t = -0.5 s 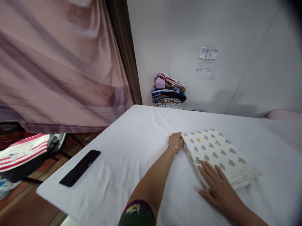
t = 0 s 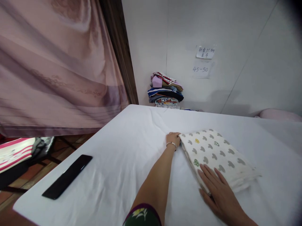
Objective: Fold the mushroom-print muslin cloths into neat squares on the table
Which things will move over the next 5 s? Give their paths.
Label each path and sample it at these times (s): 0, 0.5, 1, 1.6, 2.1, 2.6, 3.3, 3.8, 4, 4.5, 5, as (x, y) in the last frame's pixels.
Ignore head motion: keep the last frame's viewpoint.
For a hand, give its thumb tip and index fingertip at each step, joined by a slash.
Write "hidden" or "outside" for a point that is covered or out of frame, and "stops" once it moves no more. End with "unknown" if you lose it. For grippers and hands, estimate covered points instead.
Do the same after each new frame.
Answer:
white mushroom-print muslin cloth: (215, 155) (214, 156) (214, 157) (214, 157) (212, 156) (203, 157) (208, 160) (206, 157) (205, 156) stops
left hand: (178, 137)/(182, 135) (178, 138)/(182, 135) (179, 137)/(182, 135) (179, 137)/(182, 135) (178, 137)/(181, 135) (167, 143)/(170, 141) (196, 169)/(196, 161) (234, 187)/(225, 178) (232, 182)/(222, 175) (228, 177)/(222, 177) (227, 176)/(220, 172)
right hand: (203, 190)/(197, 171) (203, 191)/(198, 172) (203, 190)/(198, 172) (203, 190)/(198, 172) (203, 189)/(197, 171) (209, 199)/(198, 183) (222, 199)/(214, 181) (240, 179)/(239, 182) (236, 178)/(238, 183) (238, 178)/(238, 182) (241, 176)/(239, 177)

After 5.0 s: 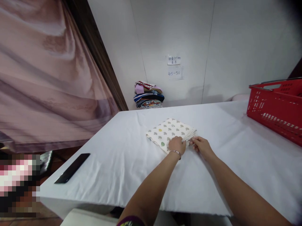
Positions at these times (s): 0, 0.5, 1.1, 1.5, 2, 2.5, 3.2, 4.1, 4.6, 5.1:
left hand: (185, 141)/(182, 142) (186, 142)/(183, 141) (190, 146)/(186, 141) (185, 142)/(185, 141) (184, 142)/(186, 141) (187, 146)/(186, 143) (186, 141)/(185, 141) (186, 144)/(187, 144) (174, 142)/(173, 145) (158, 133)/(156, 130)
right hand: (192, 139)/(192, 141) (191, 141)/(191, 143) (191, 141)/(193, 144) (193, 139)/(193, 141) (192, 138)/(193, 140) (191, 138)/(193, 140) (190, 140)/(193, 142) (192, 138)/(193, 139) (188, 142)/(186, 142) (180, 151)/(177, 149)

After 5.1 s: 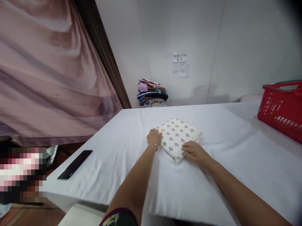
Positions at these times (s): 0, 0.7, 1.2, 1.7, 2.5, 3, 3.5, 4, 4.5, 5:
right hand: (184, 153)/(180, 151) (186, 149)/(182, 147) (196, 129)/(196, 127) (194, 140)/(195, 133) (197, 141)/(202, 149) (196, 142)/(200, 148) (196, 143)/(199, 147) (195, 145)/(192, 145) (196, 145)/(193, 146) (193, 147)/(190, 147)

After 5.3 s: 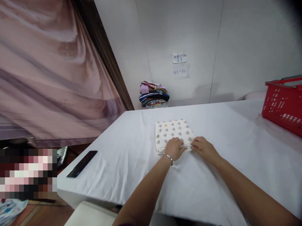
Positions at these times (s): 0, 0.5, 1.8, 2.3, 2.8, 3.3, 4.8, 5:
left hand: (187, 148)/(184, 146) (185, 148)/(184, 147) (179, 149)/(177, 149) (182, 153)/(182, 144) (180, 152)/(182, 146) (180, 153)/(182, 146) (168, 126)/(164, 122) (168, 127)/(164, 123)
right hand: (193, 146)/(191, 148) (191, 148)/(187, 146) (191, 148)/(187, 148) (191, 147)/(187, 147) (189, 145)/(186, 146) (175, 133)/(177, 128) (177, 127)/(178, 123) (177, 127)/(179, 123)

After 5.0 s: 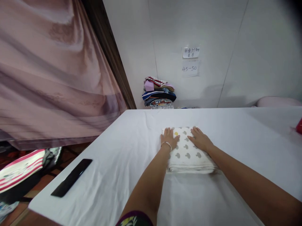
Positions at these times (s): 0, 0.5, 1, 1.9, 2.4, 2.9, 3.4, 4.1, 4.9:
left hand: (179, 136)/(173, 129) (178, 137)/(172, 131) (171, 151)/(165, 148) (171, 162)/(163, 151) (173, 168)/(170, 158) (173, 167)/(172, 160) (172, 165)/(174, 162) (170, 165)/(173, 165) (175, 165)/(175, 163)
right hand: (189, 137)/(190, 131) (189, 137)/(190, 131) (203, 150)/(203, 139) (204, 166)/(207, 149) (207, 168)/(203, 158) (207, 169)/(203, 161) (206, 167)/(202, 164) stops

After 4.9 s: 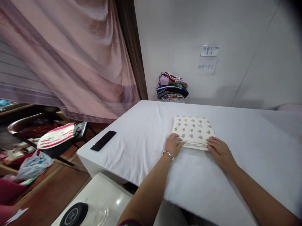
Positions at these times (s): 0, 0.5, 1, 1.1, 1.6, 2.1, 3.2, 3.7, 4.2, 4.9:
left hand: (183, 142)/(183, 141) (182, 144)/(184, 140) (181, 142)/(184, 140) (180, 142)/(184, 140) (179, 142)/(183, 140) (176, 143)/(180, 140) (174, 144)/(178, 141) (174, 144)/(177, 141) (176, 139)/(174, 139) (181, 143)/(176, 136)
right hand: (209, 147)/(206, 144) (208, 146)/(205, 144) (208, 147)/(205, 144) (207, 147)/(205, 143) (207, 148)/(205, 145) (210, 148)/(207, 144) (212, 147)/(210, 142) (213, 146)/(211, 142) (215, 142)/(216, 139) (218, 139)/(218, 132)

